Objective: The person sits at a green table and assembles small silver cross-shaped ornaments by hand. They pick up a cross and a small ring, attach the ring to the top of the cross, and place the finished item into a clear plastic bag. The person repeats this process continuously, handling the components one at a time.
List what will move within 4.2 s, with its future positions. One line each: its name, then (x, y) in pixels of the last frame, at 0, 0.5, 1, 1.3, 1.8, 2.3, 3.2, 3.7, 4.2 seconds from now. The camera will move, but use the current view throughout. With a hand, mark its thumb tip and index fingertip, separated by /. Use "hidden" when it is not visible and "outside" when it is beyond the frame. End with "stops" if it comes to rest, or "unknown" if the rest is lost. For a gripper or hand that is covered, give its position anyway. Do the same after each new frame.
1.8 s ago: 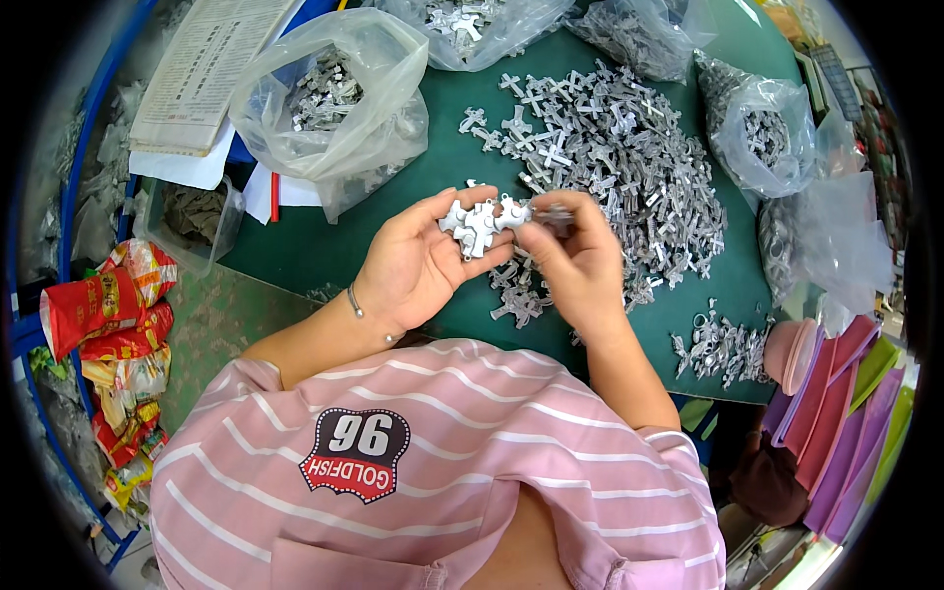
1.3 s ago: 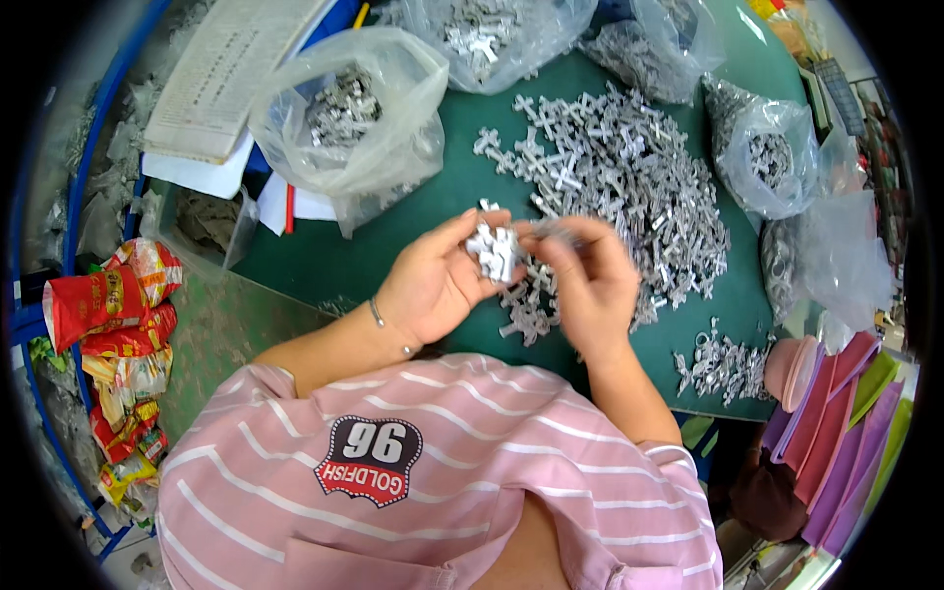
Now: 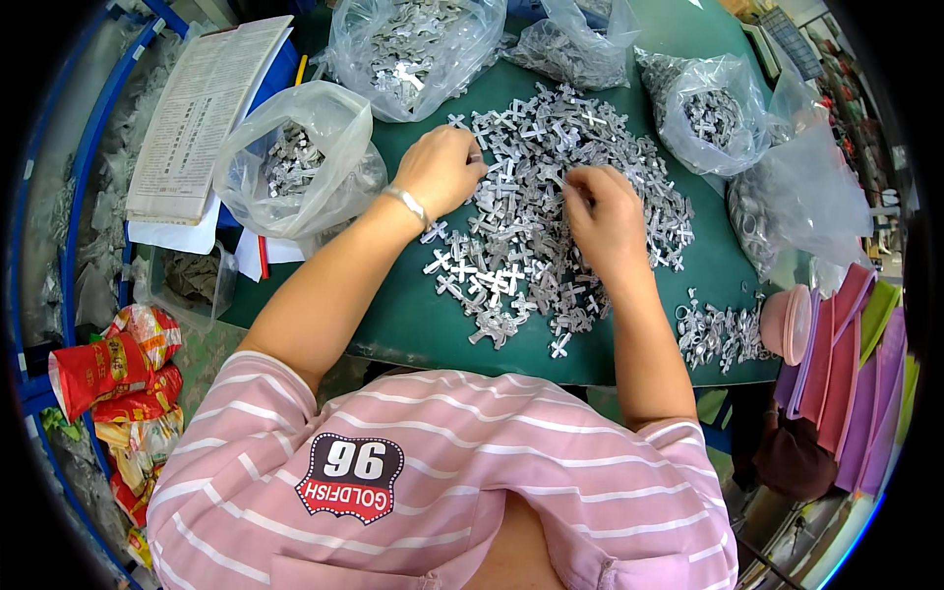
silver cross: hidden hidden (516, 218) (492, 209) (519, 233) (522, 240) (471, 272) hidden hidden
silver cross: hidden hidden hidden hidden hidden (564, 250) (489, 269) hidden hidden
left hand: (480, 168)/(470, 163) (473, 199)/(480, 192) (518, 233)/(519, 207) (493, 218)/(495, 210) (500, 236)/(510, 226) (497, 246)/(511, 234) (448, 190)/(538, 216) (444, 7)/outside (510, 307)/(527, 280)
right hand: (572, 190)/(574, 180) (580, 187)/(579, 180) (564, 250)/(570, 233) (562, 245)/(569, 230) (555, 247)/(568, 230) (583, 242)/(565, 236) (613, 256)/(601, 236) (632, 306)/(630, 292) (583, 333)/(591, 319)

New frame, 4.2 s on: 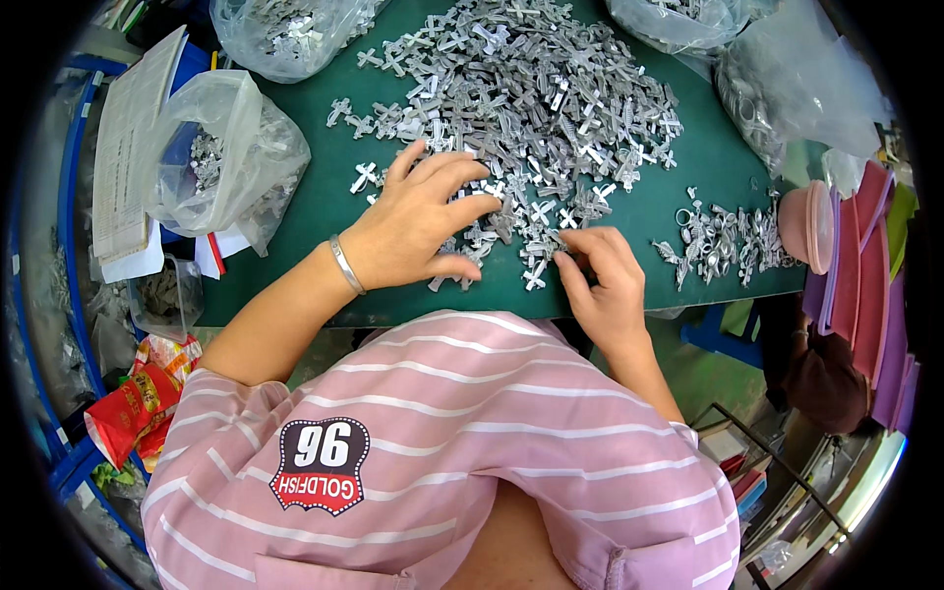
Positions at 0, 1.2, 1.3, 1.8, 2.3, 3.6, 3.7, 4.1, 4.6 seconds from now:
silver cross: (558, 243) (531, 232) (523, 231) hidden hidden hidden hidden hidden hidden
silver cross: hidden hidden hidden (551, 191) (525, 215) (505, 220) (506, 221) hidden hidden
handful of silver crosses: hidden hidden hidden hidden (485, 249) (457, 243) (457, 245) stops
left hand: (470, 241)/(483, 206) (505, 215)/(514, 217) (503, 212)/(518, 220) (497, 226)/(504, 212) (493, 216)/(502, 212) (477, 209)/(489, 209) (475, 210)/(489, 211) (474, 214)/(489, 220) (469, 209)/(481, 208)
right hand: (564, 256)/(570, 239) (558, 224)/(544, 218) (542, 242)/(537, 229) (548, 205)/(566, 192) (552, 215)/(543, 203) (532, 208)/(534, 195) (530, 209)/(533, 196) (523, 171)/(532, 157) (529, 189)/(519, 175)

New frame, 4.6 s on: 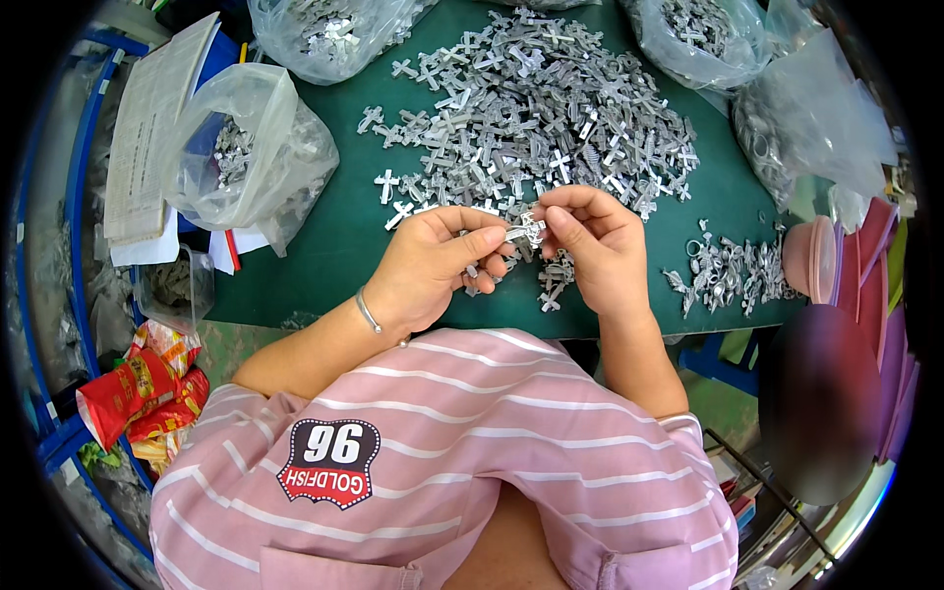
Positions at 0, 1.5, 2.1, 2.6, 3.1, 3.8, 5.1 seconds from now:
silver cross: hidden hidden (517, 209) (516, 235) hidden hidden hidden
handful of silver crosses: (475, 268) (477, 274) (457, 255) (475, 269) (474, 269) (474, 273) (567, 230)
left hand: (493, 230)/(504, 229) (497, 240)/(502, 242) (461, 206)/(476, 226) (494, 232)/(500, 234) (483, 232)/(498, 238) (496, 232)/(501, 237) (621, 321)/(637, 294)
right hand: (551, 214)/(543, 199) (553, 226)/(547, 219) (519, 225)/(528, 199) (541, 228)/(528, 216) (538, 246)/(533, 234) (537, 252)/(532, 225) (583, 187)/(564, 191)

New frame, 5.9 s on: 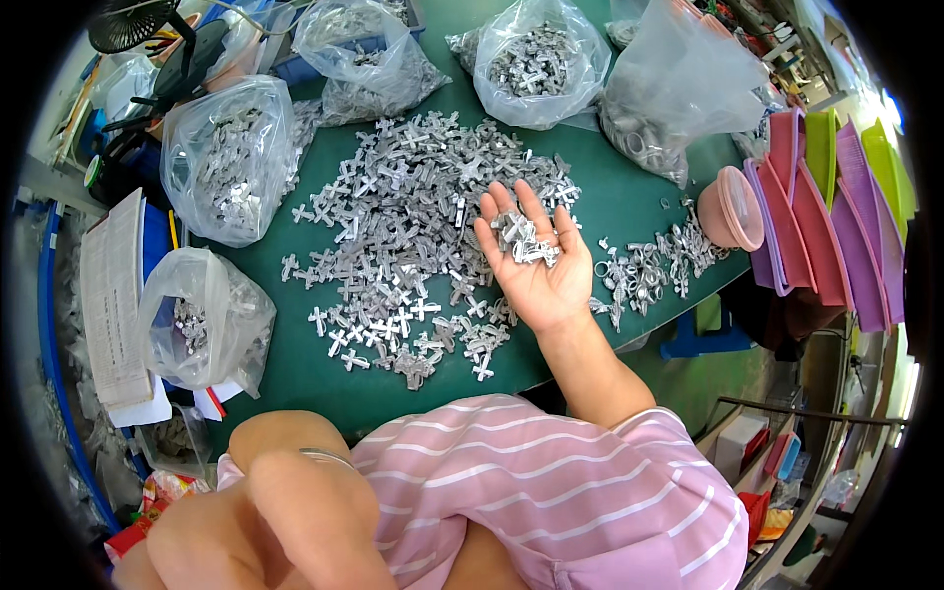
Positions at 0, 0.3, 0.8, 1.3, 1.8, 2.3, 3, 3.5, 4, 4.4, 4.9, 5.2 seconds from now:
handful of silver crosses: (522, 239) (569, 95) hidden hidden hidden hidden hidden hidden hidden hidden hidden hidden
silver cross: hidden hidden hidden hidden hidden hidden hidden (466, 357) (463, 343) (456, 330) hidden hidden
silver cross: hidden hidden hidden hidden hidden hidden hidden hidden (504, 303) (501, 315) (467, 338) (475, 336)
right hand: (554, 208)/(519, 186) (582, 64)/(577, 63) (520, 316)/(512, 295) (520, 311)/(525, 294) (492, 326)/(496, 298) (472, 371)/(455, 332) (510, 329)/(508, 310) (516, 315)/(509, 304) (522, 309)/(514, 299) (524, 316)/(510, 310) (489, 340)/(483, 332) (495, 335)/(491, 328)

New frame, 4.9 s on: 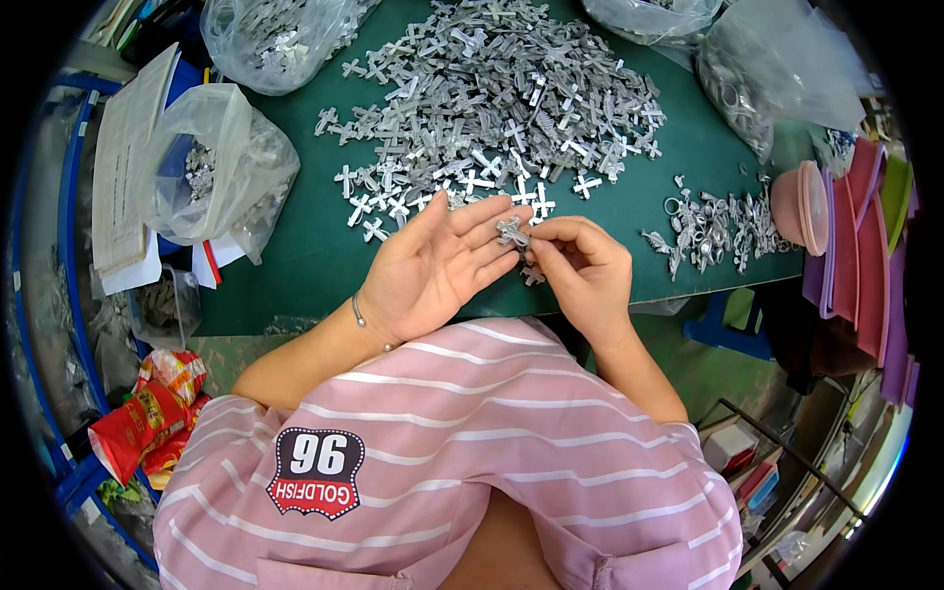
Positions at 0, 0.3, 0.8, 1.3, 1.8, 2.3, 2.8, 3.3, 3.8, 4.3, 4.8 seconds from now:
silver cross: (513, 235) (522, 235) (473, 250) (480, 255) (479, 261) hidden hidden hidden hidden hidden hidden
handful of silver crosses: hidden hidden hidden hidden hidden (462, 242) (467, 244) (470, 253) (458, 245) (461, 269) (456, 260)
left hand: (438, 186)/(512, 201) (427, 177)/(513, 194) (420, 180)/(499, 190) (433, 180)/(510, 204) (422, 180)/(511, 199) (411, 179)/(485, 188) (426, 186)/(491, 198) (427, 189)/(497, 203) (439, 203)/(483, 204) (476, 233)/(488, 240) (477, 238)/(486, 236)
right hand: (537, 243)/(533, 232) (545, 239)/(542, 230) (558, 210)/(562, 198) (545, 237)/(542, 233) (534, 231)/(543, 214) (550, 210)/(546, 192) (523, 214)/(535, 200) (540, 225)/(554, 185) (552, 209)/(552, 187) (528, 238)/(530, 228) (533, 235)/(543, 210)

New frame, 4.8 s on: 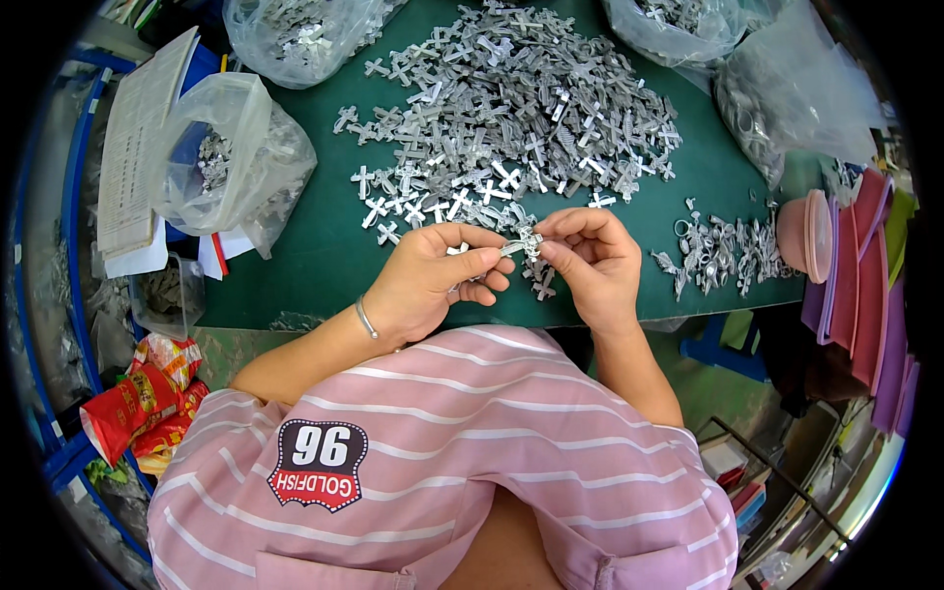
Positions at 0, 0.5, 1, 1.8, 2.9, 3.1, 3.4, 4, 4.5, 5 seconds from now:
clear plastic bag of metal parts: hidden hidden hidden hidden (189, 421) (179, 394) (158, 424) (262, 253) (385, 98) (370, 116)
left hand: (492, 249)/(500, 247) (461, 228)/(493, 227) (469, 228)/(502, 215) (458, 203)/(474, 192) (202, 374)/(181, 373) (211, 365)/(193, 342) (213, 389)/(215, 366) (194, 296)/(191, 299) (163, 326)/(170, 319) (388, 214)/(338, 163)
right hand: (546, 249)/(559, 225) (568, 227)/(568, 214) (499, 283)/(501, 246) (549, 193)/(528, 177) (413, 246)/(403, 234) (302, 309)/(236, 266) (202, 333)/(204, 320) (315, 164)/(327, 168) (486, 123)/(496, 124) (565, 8)/(564, 3)

